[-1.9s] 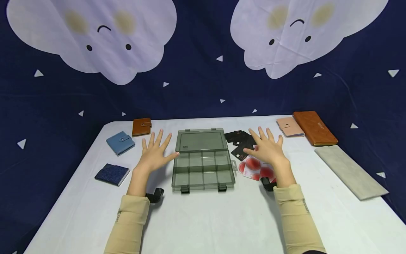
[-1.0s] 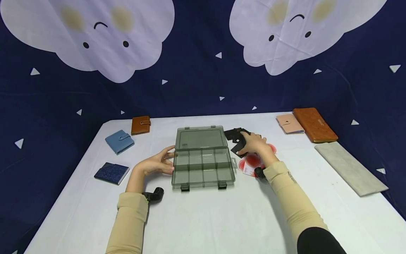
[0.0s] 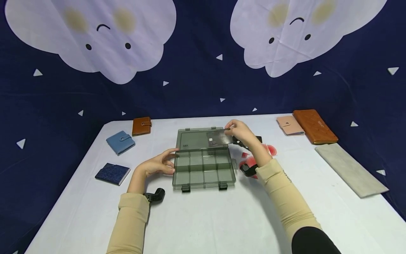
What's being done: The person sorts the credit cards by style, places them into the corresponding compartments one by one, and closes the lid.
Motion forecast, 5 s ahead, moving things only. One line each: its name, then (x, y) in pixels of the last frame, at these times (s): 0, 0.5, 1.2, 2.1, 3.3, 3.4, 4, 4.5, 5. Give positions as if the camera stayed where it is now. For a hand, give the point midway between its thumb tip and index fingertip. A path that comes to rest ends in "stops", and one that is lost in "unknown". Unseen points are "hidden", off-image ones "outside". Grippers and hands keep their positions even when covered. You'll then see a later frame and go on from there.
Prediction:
black credit card: (219, 138) (192, 157) (189, 162) stops
black credit card: (240, 136) (240, 136) (240, 136) (239, 138) (230, 137) (223, 142) (216, 158) (215, 161) (216, 162)
right hand: (225, 131) (198, 148) (196, 157) (236, 136) (237, 131) (232, 136) (221, 154) (222, 158) (240, 140)

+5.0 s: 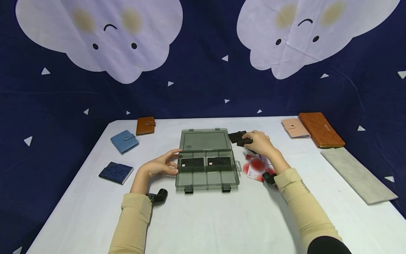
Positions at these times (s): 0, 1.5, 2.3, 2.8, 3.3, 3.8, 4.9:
black credit card: (250, 143) (255, 141) (261, 132) (245, 130) (210, 146) (199, 158) (192, 164)
right hand: (244, 142) (258, 142) (265, 128) (251, 126) (213, 141) (203, 152) (209, 144)

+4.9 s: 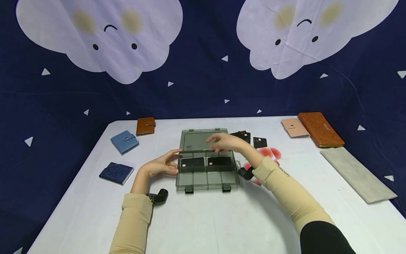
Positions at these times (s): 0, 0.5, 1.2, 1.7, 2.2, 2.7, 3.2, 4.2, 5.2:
black credit card: (237, 135) (235, 137) (237, 139) (240, 142) (243, 139) (242, 136) (231, 141) (220, 160) (220, 163)
right hand: (209, 144) (236, 134) (238, 138) (241, 144) (240, 135) (244, 126) (237, 134) (226, 157) (241, 143)

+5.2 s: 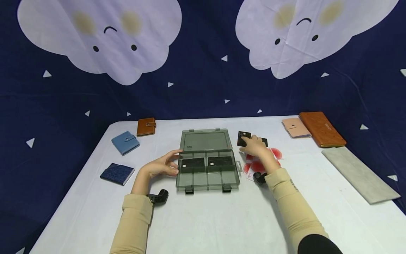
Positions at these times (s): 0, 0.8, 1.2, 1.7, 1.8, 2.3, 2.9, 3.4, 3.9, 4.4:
black credit card: (244, 139) (240, 140) (240, 140) (240, 130) (236, 130) (209, 147) (194, 157) (193, 162) stops
right hand: (241, 143) (242, 144) (244, 140) (244, 132) (241, 132) (214, 145) (205, 153) (202, 156) (206, 152) (252, 147)

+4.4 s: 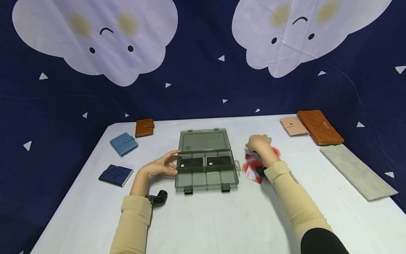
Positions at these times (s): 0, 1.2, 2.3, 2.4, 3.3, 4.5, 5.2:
black credit card: hidden (244, 141) (221, 155) (221, 158) (220, 162) stops
right hand: (250, 146) (249, 141) (227, 150) (226, 153) (224, 153) (269, 159) (260, 155)

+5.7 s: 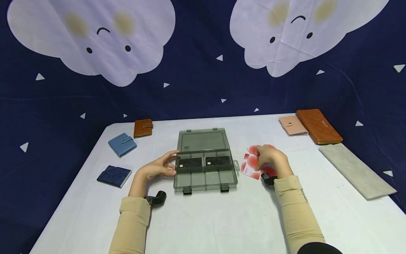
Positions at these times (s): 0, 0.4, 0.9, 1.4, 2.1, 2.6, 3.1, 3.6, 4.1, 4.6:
red and white credit card: (252, 167) (252, 155) (204, 161) (189, 179) stops
red and white credit card: (254, 150) (254, 150) (254, 150) (254, 150) (254, 150) (254, 151) (254, 151) (258, 149) (252, 146) (222, 159)
right hand: (257, 164) (253, 145) (211, 154) (199, 174) (200, 177) (238, 152) (257, 153) (257, 149) (253, 134) (229, 153)

